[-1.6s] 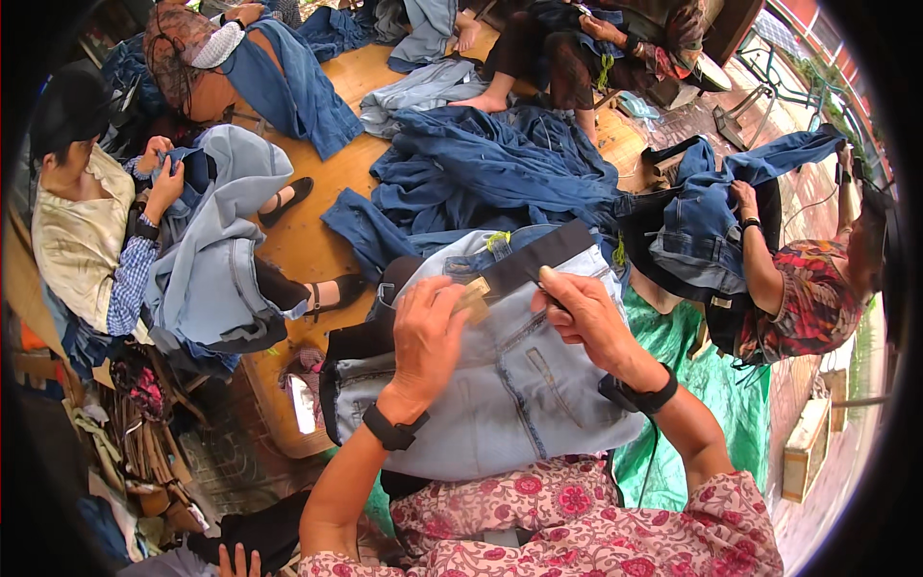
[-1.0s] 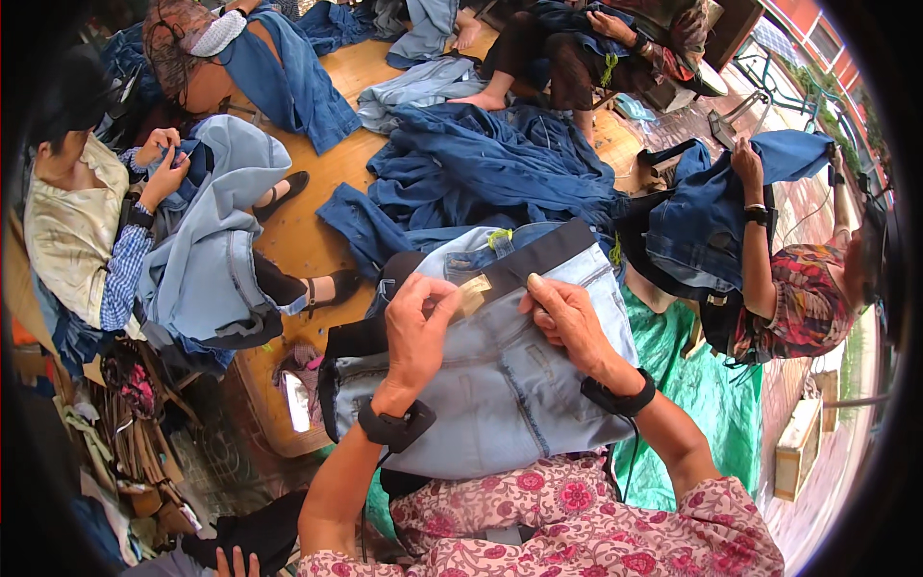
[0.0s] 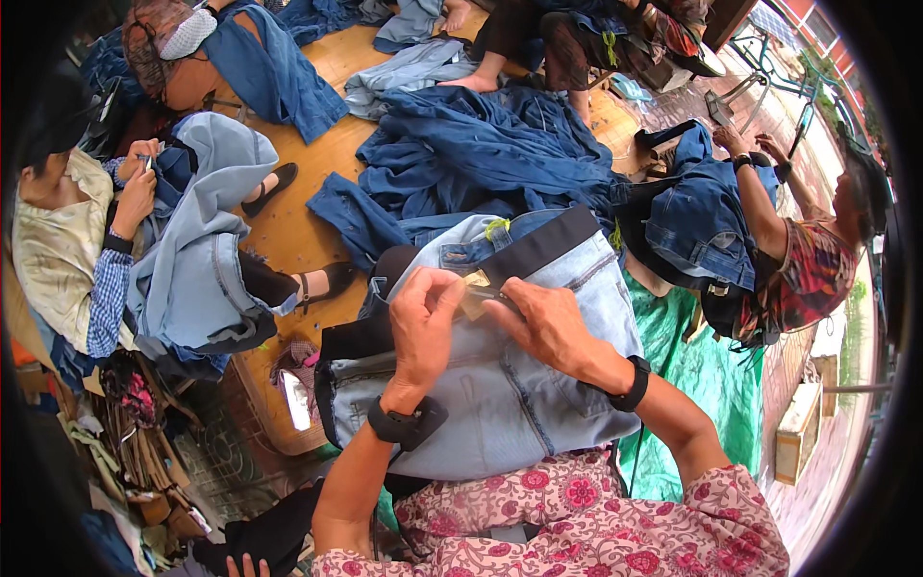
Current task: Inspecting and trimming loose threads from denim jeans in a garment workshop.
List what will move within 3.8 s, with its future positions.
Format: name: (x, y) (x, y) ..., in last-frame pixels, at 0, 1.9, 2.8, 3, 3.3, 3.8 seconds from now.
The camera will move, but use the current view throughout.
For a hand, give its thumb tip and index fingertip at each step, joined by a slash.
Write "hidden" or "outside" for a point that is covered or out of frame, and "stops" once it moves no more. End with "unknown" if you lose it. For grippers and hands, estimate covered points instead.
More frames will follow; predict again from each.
small black thread snips: (498, 299) (509, 284) (498, 316) (492, 314) (484, 314) (476, 310)
left hand: (462, 282)/(457, 284) (477, 287)/(469, 253) (448, 297)/(448, 268) stops
right hand: (489, 309)/(514, 306) (502, 292)/(523, 295) (494, 336)/(511, 318) (491, 336)/(514, 322) (484, 334)/(508, 322) (471, 330)/(499, 319)

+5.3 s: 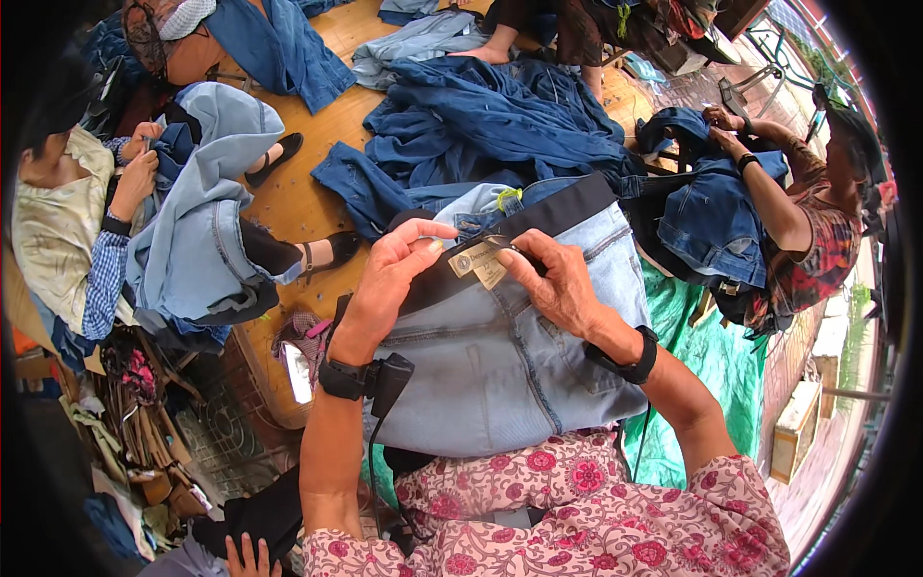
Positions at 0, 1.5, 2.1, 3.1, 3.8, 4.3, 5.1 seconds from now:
light blue inside-out jeans with black waistband: (487, 346) (494, 307) (494, 313) (513, 294) (532, 296) (540, 296) (544, 299)
small black thread snips: (512, 250) hidden (510, 241) (480, 303) (470, 313) (468, 323) (472, 321)
left hand: (443, 250)/(455, 236) (352, 232)/(342, 254) (389, 295)/(348, 264) (393, 278)/(401, 289) (419, 308)/(412, 272) (423, 314)/(411, 276) (429, 318)/(418, 280)
right hand: (500, 264)/(513, 257) (614, 172)/(623, 181) (487, 249)/(485, 246) (500, 300)/(486, 335) (477, 325)/(476, 325) (470, 342)/(476, 332) (469, 343)/(481, 329)

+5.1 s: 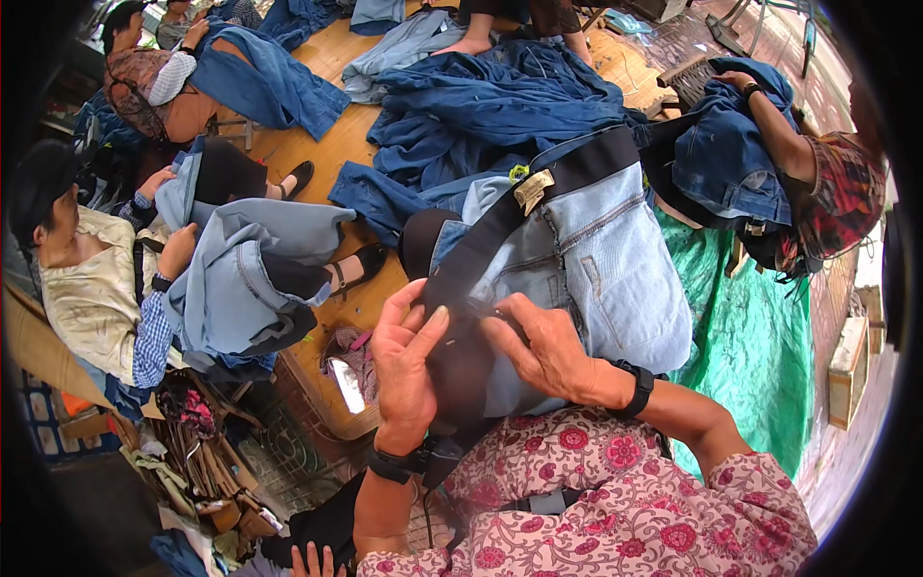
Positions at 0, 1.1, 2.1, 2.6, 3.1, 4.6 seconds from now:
light blue inside-out jeans with black waistband: (555, 277) (553, 278) (539, 253) (512, 294) (506, 302) (548, 286)
small black thread snips: (487, 310) (494, 314) (536, 279) hidden hidden hidden
left hand: (443, 314)/(429, 280) (448, 319)/(433, 287) (446, 325)/(429, 288) (373, 261)/(364, 230) (430, 402)/(389, 366) (443, 306)/(428, 283)
right hand: (487, 332)/(499, 316) (483, 327)/(498, 321) (517, 288)/(514, 288) (708, 269)/(701, 291) (688, 333)/(677, 342) (652, 338)/(651, 347)

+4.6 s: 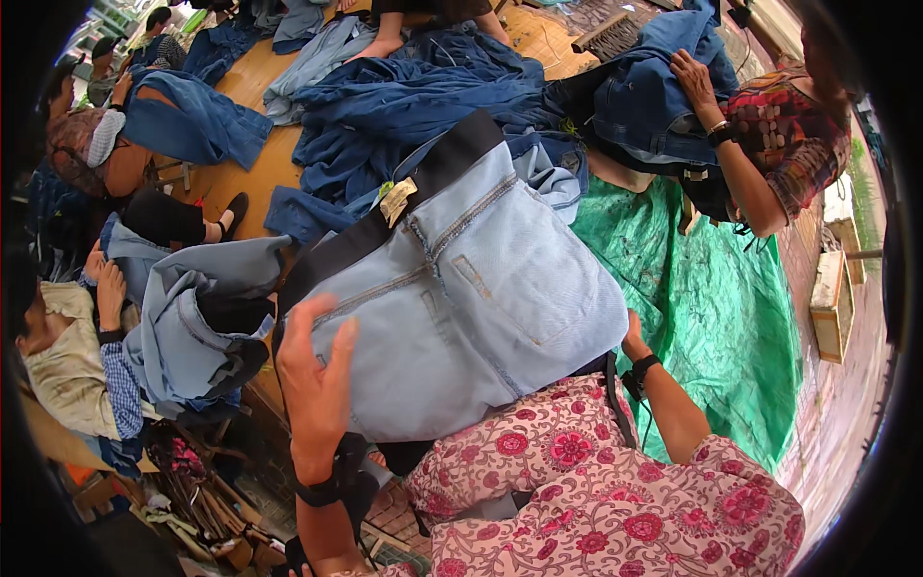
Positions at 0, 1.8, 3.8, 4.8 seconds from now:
light blue inside-out jeans with black waistband: (454, 288) (446, 277) (457, 283) (424, 294)
left hand: (347, 327)/(332, 305) (465, 308)/(468, 312) (438, 336)/(438, 338) (458, 317)/(461, 319)
right hand: (614, 311)/(615, 320) (489, 301)/(490, 297) (592, 335)/(596, 334) (512, 338)/(527, 315)

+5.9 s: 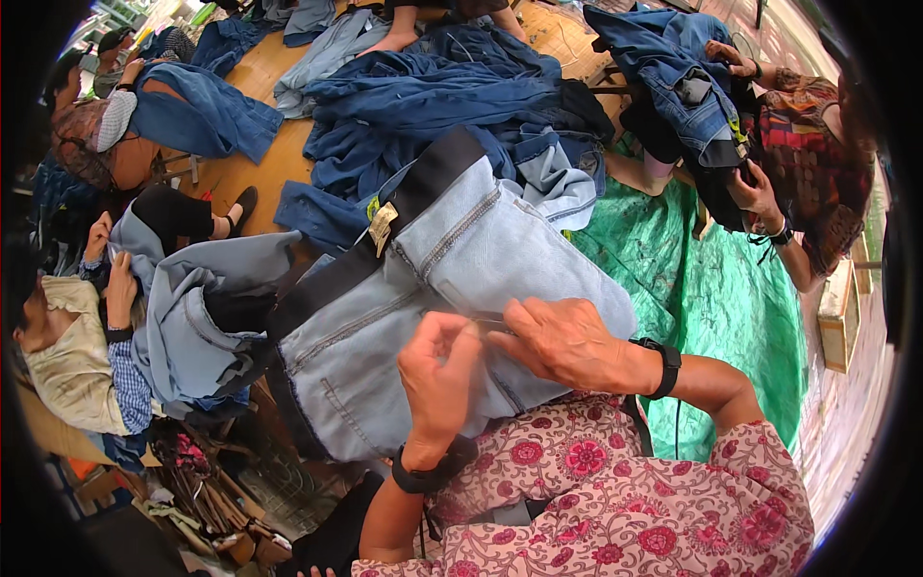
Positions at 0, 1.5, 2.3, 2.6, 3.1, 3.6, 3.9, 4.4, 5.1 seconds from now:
small black thread snips: (495, 322) (498, 309) (500, 312) (495, 299) (496, 300) (493, 290) (515, 276) (498, 287) (497, 283)
left hand: (468, 327)/(468, 331) (457, 318)/(463, 322) (475, 372)/(462, 359) (486, 323)/(465, 313) (480, 321)/(474, 312) (473, 324)/(468, 301) (467, 303)/(470, 298) stops
right hand: (499, 343)/(524, 327) (496, 331)/(525, 317) (498, 340)/(522, 321) (494, 324)/(519, 304) (493, 318)/(519, 303) (493, 307)/(520, 293) (499, 294)/(520, 284) (492, 308)/(519, 291) (490, 303)/(516, 288)

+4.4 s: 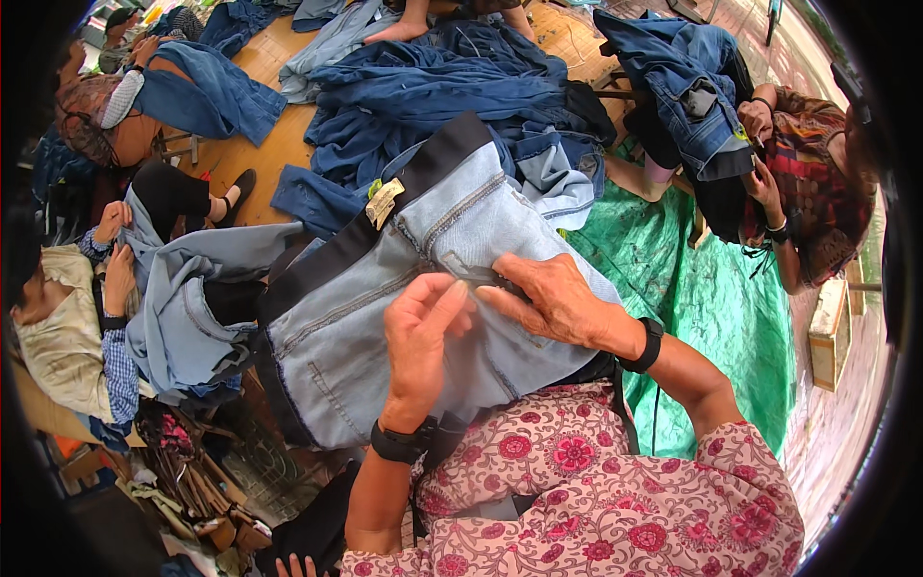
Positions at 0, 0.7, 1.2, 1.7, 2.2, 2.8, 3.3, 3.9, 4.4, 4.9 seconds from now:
light blue inside-out jeans with black waistband: (433, 271) (432, 271) (436, 272) (438, 275) (439, 276) (444, 275) (454, 303) (429, 305) (418, 312) (353, 256)
small black thread snips: (493, 278) (493, 274) (533, 242) (516, 307) (509, 305) (523, 279) hidden hidden hidden hidden
left hand: (458, 285)/(465, 288) (460, 286)/(466, 289) (456, 288)/(463, 297) (464, 285)/(474, 304) (459, 287)/(469, 298) (455, 286)/(467, 295) (371, 302)/(362, 296) (278, 337)/(259, 335) (293, 346)/(261, 332) (143, 278)/(143, 272)
right hand: (486, 299)/(514, 284) (485, 295)/(511, 281) (513, 254)/(528, 249) (502, 321)/(529, 308) (498, 320)/(520, 313) (516, 292)/(524, 293) (613, 274)/(614, 297) (616, 288)/(618, 293) (488, 195)/(497, 163) (506, 67)/(519, 64)

